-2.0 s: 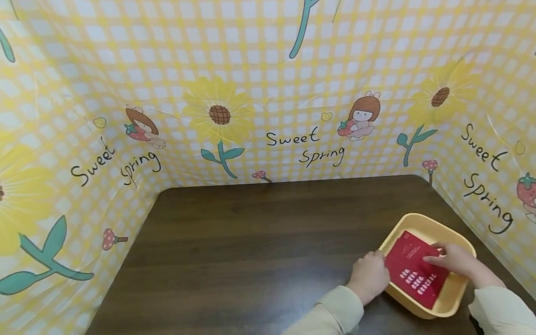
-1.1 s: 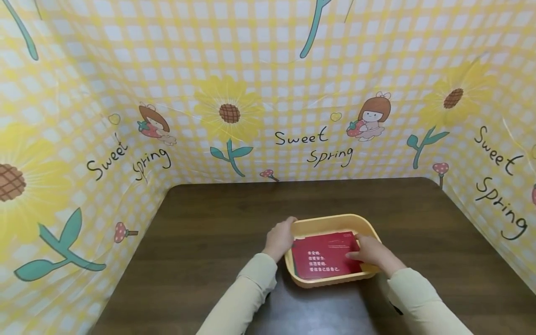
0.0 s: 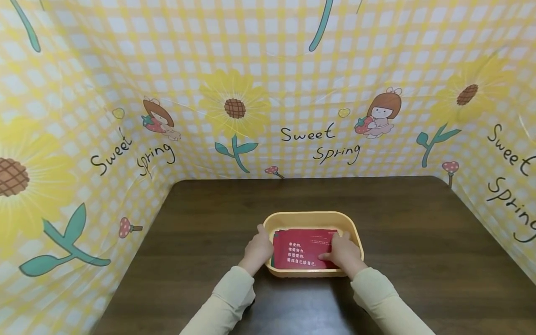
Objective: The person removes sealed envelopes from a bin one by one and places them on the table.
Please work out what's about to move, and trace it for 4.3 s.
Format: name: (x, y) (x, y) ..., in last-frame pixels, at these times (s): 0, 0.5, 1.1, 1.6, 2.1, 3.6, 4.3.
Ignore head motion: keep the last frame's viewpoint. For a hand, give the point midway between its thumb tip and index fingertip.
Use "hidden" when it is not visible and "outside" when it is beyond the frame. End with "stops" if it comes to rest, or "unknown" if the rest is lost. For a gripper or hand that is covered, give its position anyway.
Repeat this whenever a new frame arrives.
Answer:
yellow plastic bin: (312, 245) (304, 240) (299, 238) stops
red envelope with four lines of small text: (306, 249) (301, 244) (297, 242) (297, 243) (297, 240) (352, 204) (353, 206)
left hand: (256, 234) (251, 227) (248, 227) (248, 232) stops
right hand: (317, 247) (310, 239) (309, 231) (310, 233) (313, 226) (361, 219) (361, 222)

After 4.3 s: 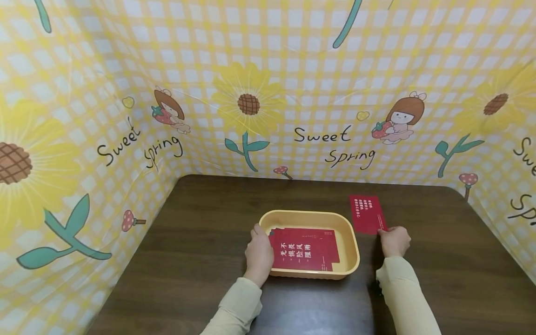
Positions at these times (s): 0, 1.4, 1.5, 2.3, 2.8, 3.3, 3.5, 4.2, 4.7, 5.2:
red envelope reading 不畏风雨 无惧险阻: (305, 250) (302, 251) (302, 250) (302, 249) (302, 246) (308, 217) (351, 188) (413, 218) (410, 217) (404, 221)
right hand: (372, 230) (305, 245) (305, 245) (308, 241) (308, 237) (323, 218) (356, 205) (414, 229) (418, 232) (412, 229)

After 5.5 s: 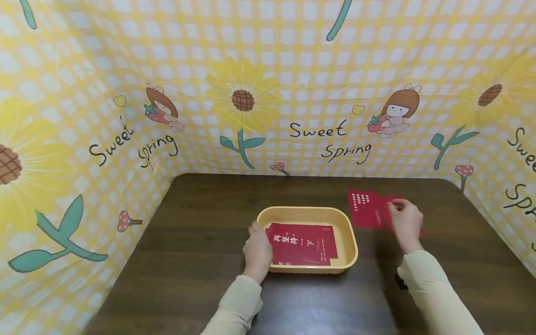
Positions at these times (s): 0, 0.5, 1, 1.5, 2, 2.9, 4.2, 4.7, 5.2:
red envelope reading 再坚持一下: (303, 242) (303, 242) (300, 242) (303, 241) (303, 239) (302, 229) (446, 222) (443, 219) (438, 216)
right hand: (379, 203) (312, 231) (303, 237) (306, 235) (307, 235) (316, 226) (452, 236) (446, 232) (427, 219)

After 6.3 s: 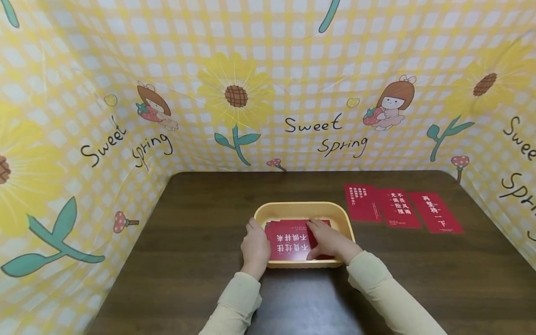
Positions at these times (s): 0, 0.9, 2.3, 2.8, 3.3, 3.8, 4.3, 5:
red envelope reading 不负过往 不惧将来: (299, 241) (300, 237) (376, 251) stops
right hand: (297, 239) (298, 231) (380, 248) (380, 253) (372, 235) (314, 225) (306, 229) (305, 230)

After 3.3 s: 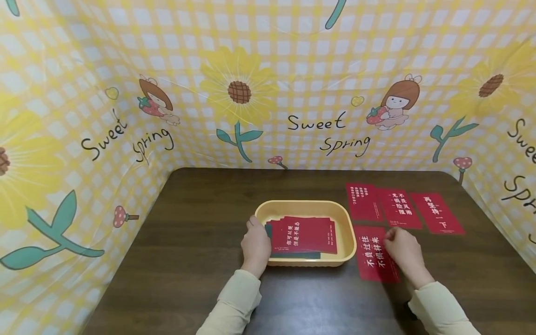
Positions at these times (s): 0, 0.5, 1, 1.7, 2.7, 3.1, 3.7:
red envelope reading 你可以哭 但是不能怂: (305, 235) (305, 235) (304, 235) (303, 235) (301, 238) (302, 231) (302, 224)
right hand: (373, 235) (315, 224) (307, 227) (305, 229) (302, 232) (303, 223) (306, 214)

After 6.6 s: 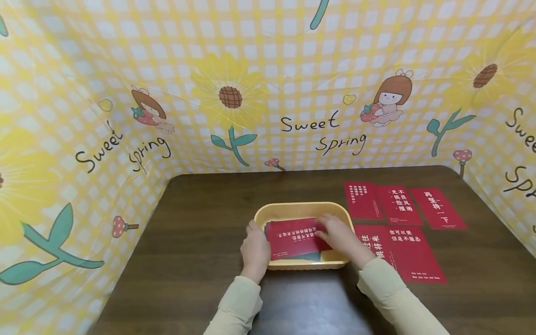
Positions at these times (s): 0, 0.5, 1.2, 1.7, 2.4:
red envelope with two long lines of text: (298, 237) (295, 237) (296, 237) (297, 235) (296, 226)
right hand: (304, 227) (297, 239) (294, 236) (297, 226) (309, 216)

